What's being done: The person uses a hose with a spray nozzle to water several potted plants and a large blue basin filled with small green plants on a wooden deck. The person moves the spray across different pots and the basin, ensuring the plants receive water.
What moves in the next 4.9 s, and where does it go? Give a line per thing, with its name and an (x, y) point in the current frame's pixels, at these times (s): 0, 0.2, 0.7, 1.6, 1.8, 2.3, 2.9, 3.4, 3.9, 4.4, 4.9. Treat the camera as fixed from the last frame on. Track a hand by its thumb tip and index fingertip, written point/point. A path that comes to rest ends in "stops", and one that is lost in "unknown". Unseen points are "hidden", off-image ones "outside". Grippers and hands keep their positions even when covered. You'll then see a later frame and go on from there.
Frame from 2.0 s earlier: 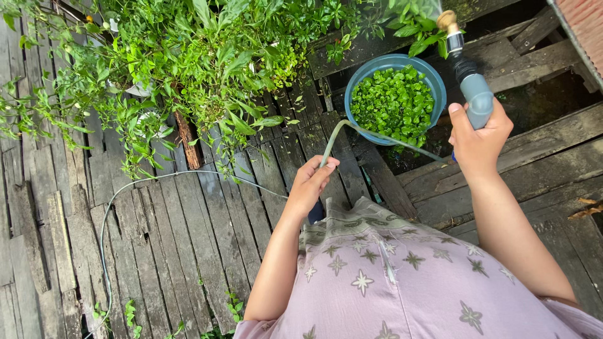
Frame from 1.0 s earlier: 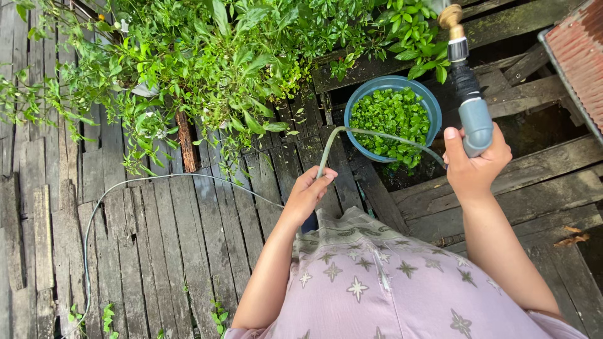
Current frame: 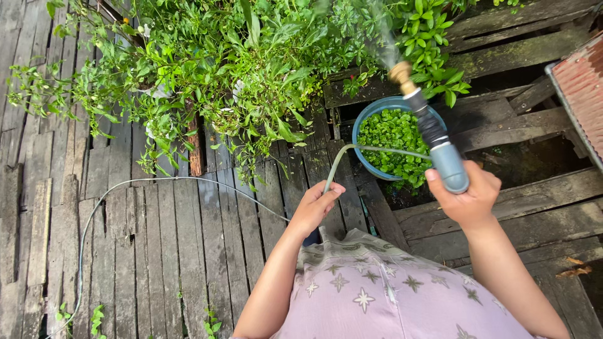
gray spray nozzle with brass tip: (433, 134) (427, 139) (411, 150) (452, 136) (477, 135) (479, 141) (509, 147) (506, 150) (508, 150) (512, 149) (542, 155)
thin gray-green hose: (329, 181) (331, 182) (332, 182) (335, 183) (335, 182) (336, 182) (339, 182) stops
right hand: (430, 172)/(448, 172) (427, 172)/(442, 175) (416, 180)/(432, 182) (443, 166)/(452, 172) (459, 161)/(467, 170) (462, 166)/(470, 179) (480, 173)/(487, 183) (480, 176)/(488, 186) (482, 177)/(489, 185) (485, 177)/(491, 185) (509, 178)/(516, 189)

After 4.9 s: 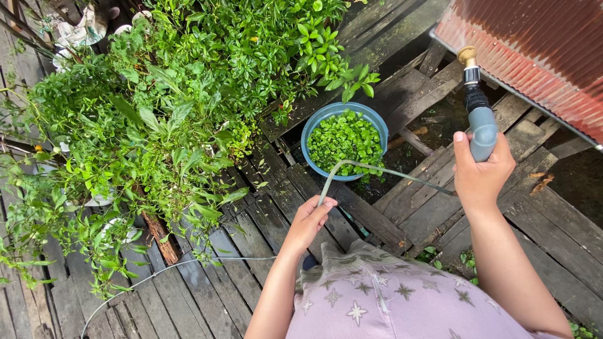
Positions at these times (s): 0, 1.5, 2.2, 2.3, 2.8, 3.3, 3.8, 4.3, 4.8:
gray spray nozzle with brass tip: (477, 103) (462, 96) (455, 89) (449, 91) (440, 95) (435, 94) (414, 94) (424, 89) (395, 113)
right hand: (460, 132)/(470, 139) (450, 133)/(460, 137) (441, 127)/(452, 133) (438, 129)/(448, 136) (431, 134)/(441, 139) (427, 134)/(437, 137) (414, 134)/(424, 133) (422, 127)/(432, 127) (405, 147)/(415, 144)

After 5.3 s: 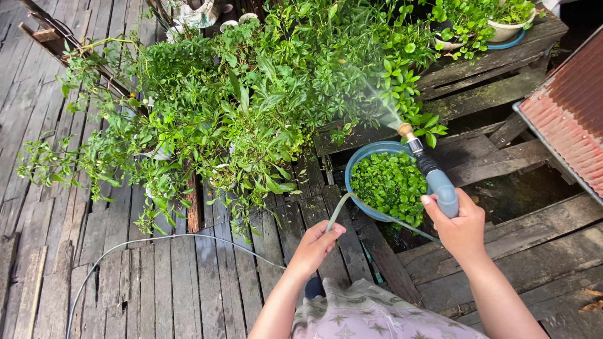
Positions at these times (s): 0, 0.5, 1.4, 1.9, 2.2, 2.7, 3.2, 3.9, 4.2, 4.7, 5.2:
gray spray nozzle with brass tip: (428, 167) (427, 168) (411, 178) (411, 178) (420, 172) (404, 174) (394, 180) (399, 166) (393, 166) (389, 166) (400, 159)
thin gray-green hose: (332, 221) (331, 222) (330, 221) (331, 223) (328, 222) (323, 224) (323, 225) (324, 222) (321, 223) stops
right hand: (425, 199)/(432, 202) (426, 201)/(433, 202) (416, 213)/(425, 210) (415, 215)/(423, 212) (420, 206)/(428, 206) (408, 206)/(419, 207) (400, 211)/(410, 209) (402, 199)/(413, 200) (396, 198)/(410, 199) (392, 199)/(406, 199) (401, 192)/(414, 193)

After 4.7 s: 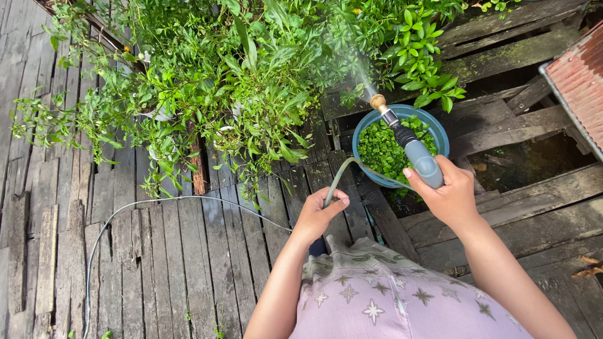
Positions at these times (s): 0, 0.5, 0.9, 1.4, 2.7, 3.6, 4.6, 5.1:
gray spray nozzle with brass tip: (406, 137) (419, 131) (436, 118) (419, 125) (421, 130) (449, 127) (419, 146) (435, 137)
right hand: (406, 173)/(422, 173) (417, 167)/(431, 167) (434, 154)/(443, 158) (417, 161)/(428, 162) (420, 163)/(430, 168) (439, 165)/(449, 168) (423, 179)/(431, 178) (433, 173)/(442, 174)

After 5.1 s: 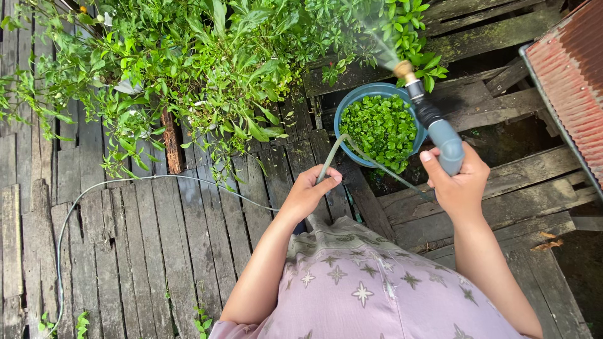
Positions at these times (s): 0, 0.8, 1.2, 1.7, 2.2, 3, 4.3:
gray spray nozzle with brass tip: (430, 116) (430, 105) (423, 106) (454, 93) (470, 82) (452, 89) (451, 112)
right hand: (426, 153)/(434, 154) (424, 147)/(434, 147) (423, 144)/(430, 144) (441, 135)/(449, 139) (454, 124)/(463, 127) (437, 136)/(455, 142) (441, 146)/(451, 154)

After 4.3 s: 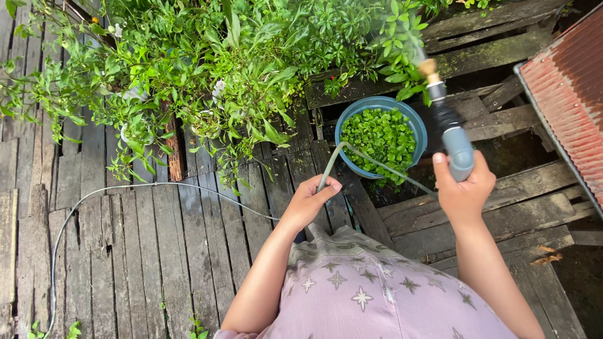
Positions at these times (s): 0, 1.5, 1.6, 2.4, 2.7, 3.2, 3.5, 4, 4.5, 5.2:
gray spray nozzle with brass tip: (448, 121) (431, 145) (435, 144) (437, 146) (406, 158) (448, 138) (430, 144) (431, 144) (487, 134) (510, 132)
thin gray-green hose: (323, 180) (330, 179) (330, 179) (335, 179) (334, 177) (333, 178) (334, 178) (334, 179) stops
right hand: (439, 154)/(449, 161) (427, 174)/(439, 175) (430, 171)/(442, 175) (431, 172)/(443, 177) (409, 184)/(419, 182) (441, 167)/(449, 172) (429, 172)/(438, 176) (430, 174)/(439, 178) (472, 162)/(479, 170) (490, 160)/(498, 166)

